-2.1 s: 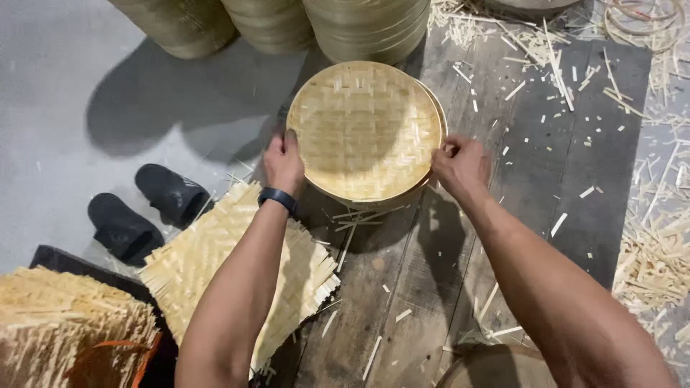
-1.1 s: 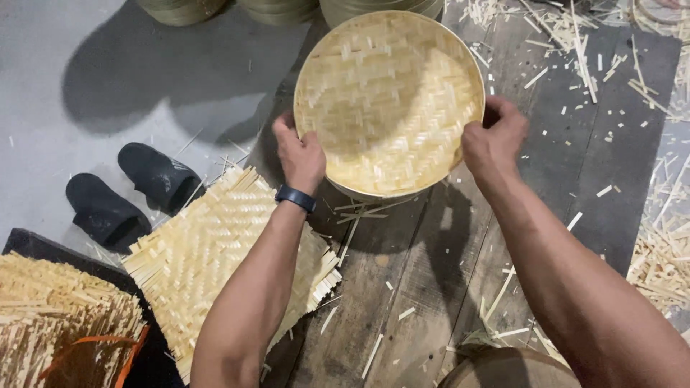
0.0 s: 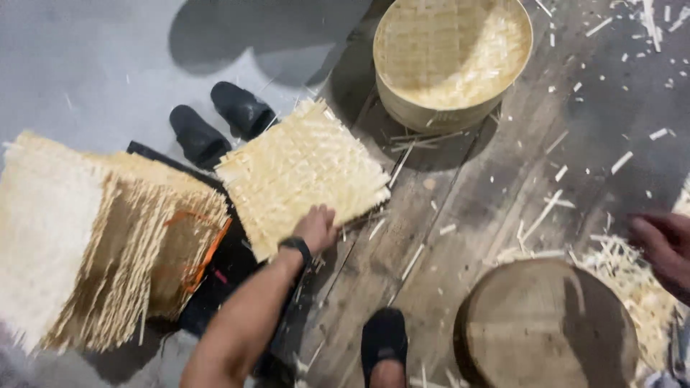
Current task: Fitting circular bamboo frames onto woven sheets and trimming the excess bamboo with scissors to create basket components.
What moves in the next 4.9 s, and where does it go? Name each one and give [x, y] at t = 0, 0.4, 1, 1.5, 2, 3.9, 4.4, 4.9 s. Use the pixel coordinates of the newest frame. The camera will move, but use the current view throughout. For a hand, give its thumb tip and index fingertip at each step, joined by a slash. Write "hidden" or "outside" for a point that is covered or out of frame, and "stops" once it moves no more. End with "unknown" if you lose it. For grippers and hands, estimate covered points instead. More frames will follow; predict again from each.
woven bamboo sheet: [302, 176] [357, 168] [545, 364] [528, 352] [564, 366] outside outside [554, 354]
left hand: [335, 228]/[330, 218] [296, 205]/[295, 204] [471, 322]/[450, 298] [432, 292]/[412, 287] [435, 314]/[443, 317] unknown
right hand: [639, 225]/[634, 226] outside outside/[604, 382] [574, 373]/[596, 362] [506, 374]/[522, 337] outside unknown

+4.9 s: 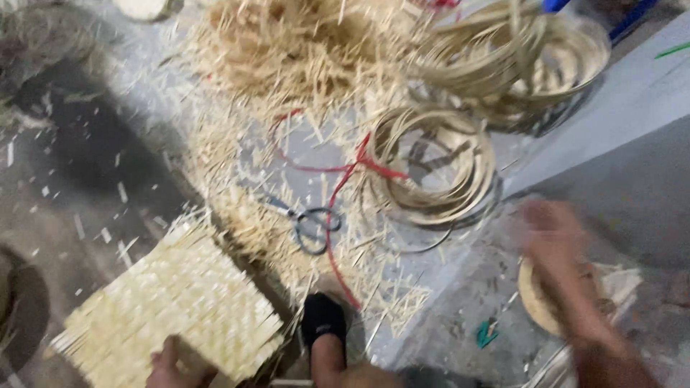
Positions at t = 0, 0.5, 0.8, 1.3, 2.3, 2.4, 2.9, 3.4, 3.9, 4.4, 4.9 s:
woven bamboo sheet: [187, 301] [188, 325] [189, 329] [187, 320] [191, 317] [193, 320] [164, 338] stops
bamboo hoop: hidden hidden hidden hidden [440, 156] [450, 146] [84, 339] outside [38, 315] [118, 338] [69, 326]
red plastic string: [358, 164] [370, 158] [351, 125] [239, 54] hidden hidden hidden outside stops
right hand: [537, 221]/[546, 212] [369, 165]/[381, 143] [353, 93]/[353, 99] [342, 116]/[349, 123] [423, 197]/[423, 202] [423, 180]/[424, 184] [86, 368]/[53, 325] [65, 367]/[96, 342] [106, 214]/[108, 188] [136, 247]/[128, 233] [153, 255]/[148, 231]

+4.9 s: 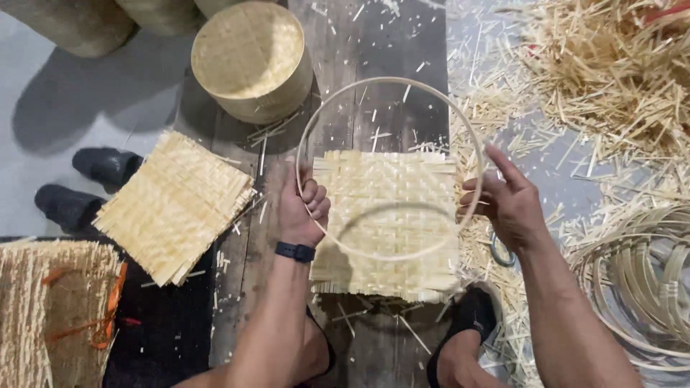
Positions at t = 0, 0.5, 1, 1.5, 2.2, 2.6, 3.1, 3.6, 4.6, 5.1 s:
woven bamboo sheet: [386, 224] [386, 224] [386, 224] [386, 224] [409, 195] [395, 209] [396, 224] [390, 228] [397, 252] [414, 174]
bamboo hoop: [389, 168] [388, 215] [387, 216] [385, 219] [405, 203] [394, 213] [396, 227] [389, 232] [399, 219] [399, 233]
round wooden mold: hidden hidden hidden hidden hidden hidden hidden hidden [400, 212] [399, 232]
metal scissors: [500, 246] [500, 246] [500, 246] [500, 246] [500, 246] [500, 246] [500, 246] [500, 246] [500, 246] [503, 229]
left hand: [295, 165]/[310, 175] [326, 210]/[324, 206] [325, 216]/[319, 206] [325, 218]/[322, 212] [398, 145]/[399, 149] [396, 153]/[392, 159] [391, 163]/[384, 172] [335, 175]/[331, 185] [304, 170]/[330, 176] [373, 178]/[356, 157]
right hand: [484, 173]/[481, 151] [445, 219]/[454, 206] [445, 223]/[451, 216] [447, 223]/[452, 221] [364, 262]/[370, 233] [410, 159]/[410, 161] [436, 175]/[434, 194] [467, 170]/[460, 192] [492, 195]/[470, 200] [497, 251]/[513, 242]

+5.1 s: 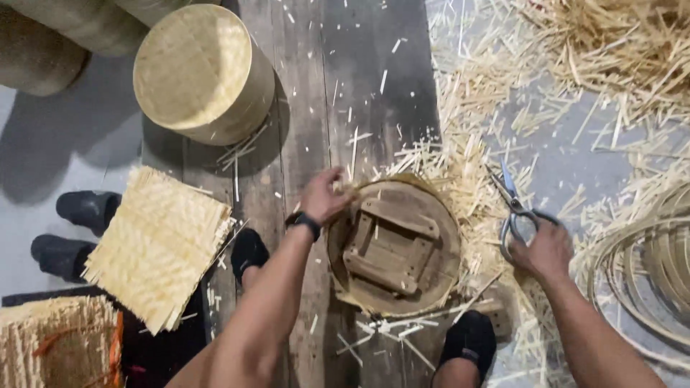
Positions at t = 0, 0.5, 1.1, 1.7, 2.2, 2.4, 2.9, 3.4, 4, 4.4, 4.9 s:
bamboo hoop: [395, 248] [392, 248] [400, 250] [407, 251] [406, 256] [405, 257] [410, 254] [405, 256] [394, 241] [394, 241] [397, 254]
round wooden mold: [394, 247] [392, 247] [400, 248] [407, 250] [406, 256] [405, 257] [410, 254] [405, 256] [394, 241] [394, 241] [397, 254]
metal scissors: [520, 213] [510, 265] [490, 234] [473, 224] [484, 231] [474, 224] [463, 212] [474, 216] [479, 210] [476, 210] [466, 218]
left hand: [355, 193]/[334, 170] [360, 196]/[347, 191] [433, 226]/[364, 221] [448, 232]/[380, 215] [451, 256]/[396, 212] [450, 268]/[407, 212] [443, 288]/[420, 220] [423, 305]/[433, 237] [437, 269]/[402, 228] [431, 292]/[406, 237] [419, 308]/[413, 250]
right hand: [514, 243]/[532, 229] [504, 279]/[517, 271] [495, 242]/[506, 235] [478, 241]/[499, 225] [478, 241]/[498, 233] [475, 236]/[496, 228] [472, 220]/[490, 220] [481, 223]/[496, 223] [483, 228]/[502, 224] [488, 220]/[494, 215] [475, 226]/[490, 215]

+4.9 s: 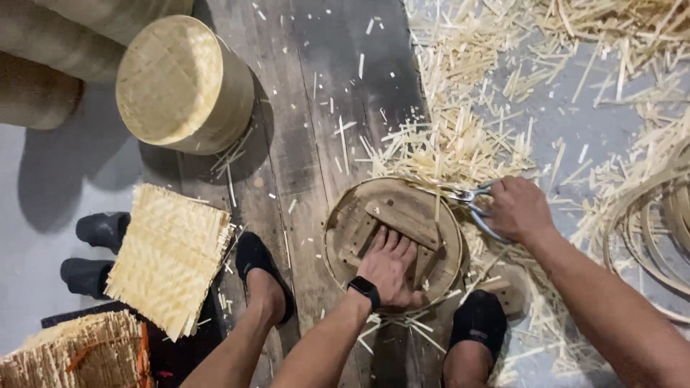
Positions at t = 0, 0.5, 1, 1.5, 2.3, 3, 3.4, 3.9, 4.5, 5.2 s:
woven bamboo sheet: [394, 181] [392, 185] [390, 182] [389, 188] [390, 192] [408, 194] [413, 195] [387, 198] [378, 168] [351, 240]
bamboo hoop: [394, 245] [393, 251] [389, 247] [390, 254] [390, 257] [391, 257] [390, 257] [392, 263] [394, 237] [354, 242]
round wooden mold: [394, 245] [393, 251] [388, 247] [389, 254] [391, 257] [390, 259] [389, 259] [394, 261] [401, 232] [405, 218]
metal scissors: [466, 199] [477, 194] [465, 200] [449, 199] [457, 204] [534, 188] stops
left hand: [420, 297]/[411, 238] [427, 242]/[379, 216] [425, 274]/[398, 213] [413, 291]/[413, 228] [391, 304]/[431, 264] [388, 187]/[384, 187] [398, 188]/[388, 188] [333, 230]/[332, 231] [371, 300]/[369, 294] [356, 282]/[346, 245]
right hand: [475, 207]/[492, 193] [472, 214]/[508, 208] [477, 210]/[491, 202] [460, 210]/[479, 197] [467, 211]/[487, 206] [463, 232]/[467, 227] [447, 237]/[453, 239] [459, 270]/[460, 271] [458, 264]/[462, 270] [414, 228]/[413, 201]

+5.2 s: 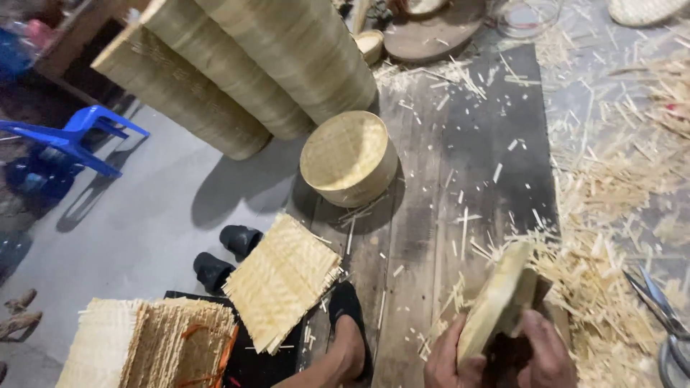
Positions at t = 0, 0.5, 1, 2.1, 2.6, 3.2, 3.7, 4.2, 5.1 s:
woven bamboo sheet: [491, 302] [423, 278] [475, 308] [331, 138] [328, 144] stops
woven bamboo sheet: [281, 281] [281, 281] [281, 281] [281, 281] [281, 281] [291, 267] [288, 268] [411, 225] [488, 316]
bamboo hoop: [493, 304] [423, 278] [475, 308] [331, 138] [328, 144] stops
round wooden mold: [517, 307] [530, 361] [513, 347] [513, 347] [513, 347] [520, 346] [522, 339] [495, 342] hidden
left hand: [476, 345]/[460, 312] [349, 234]/[351, 249] [485, 312]/[473, 278] [343, 183]/[351, 174] [309, 300]/[286, 269] [315, 298]/[306, 286] [282, 286]/[285, 290] [329, 252]/[335, 256] [406, 297]/[404, 305]
right hand: [531, 318]/[531, 293] [581, 379]/[558, 369] outside unknown

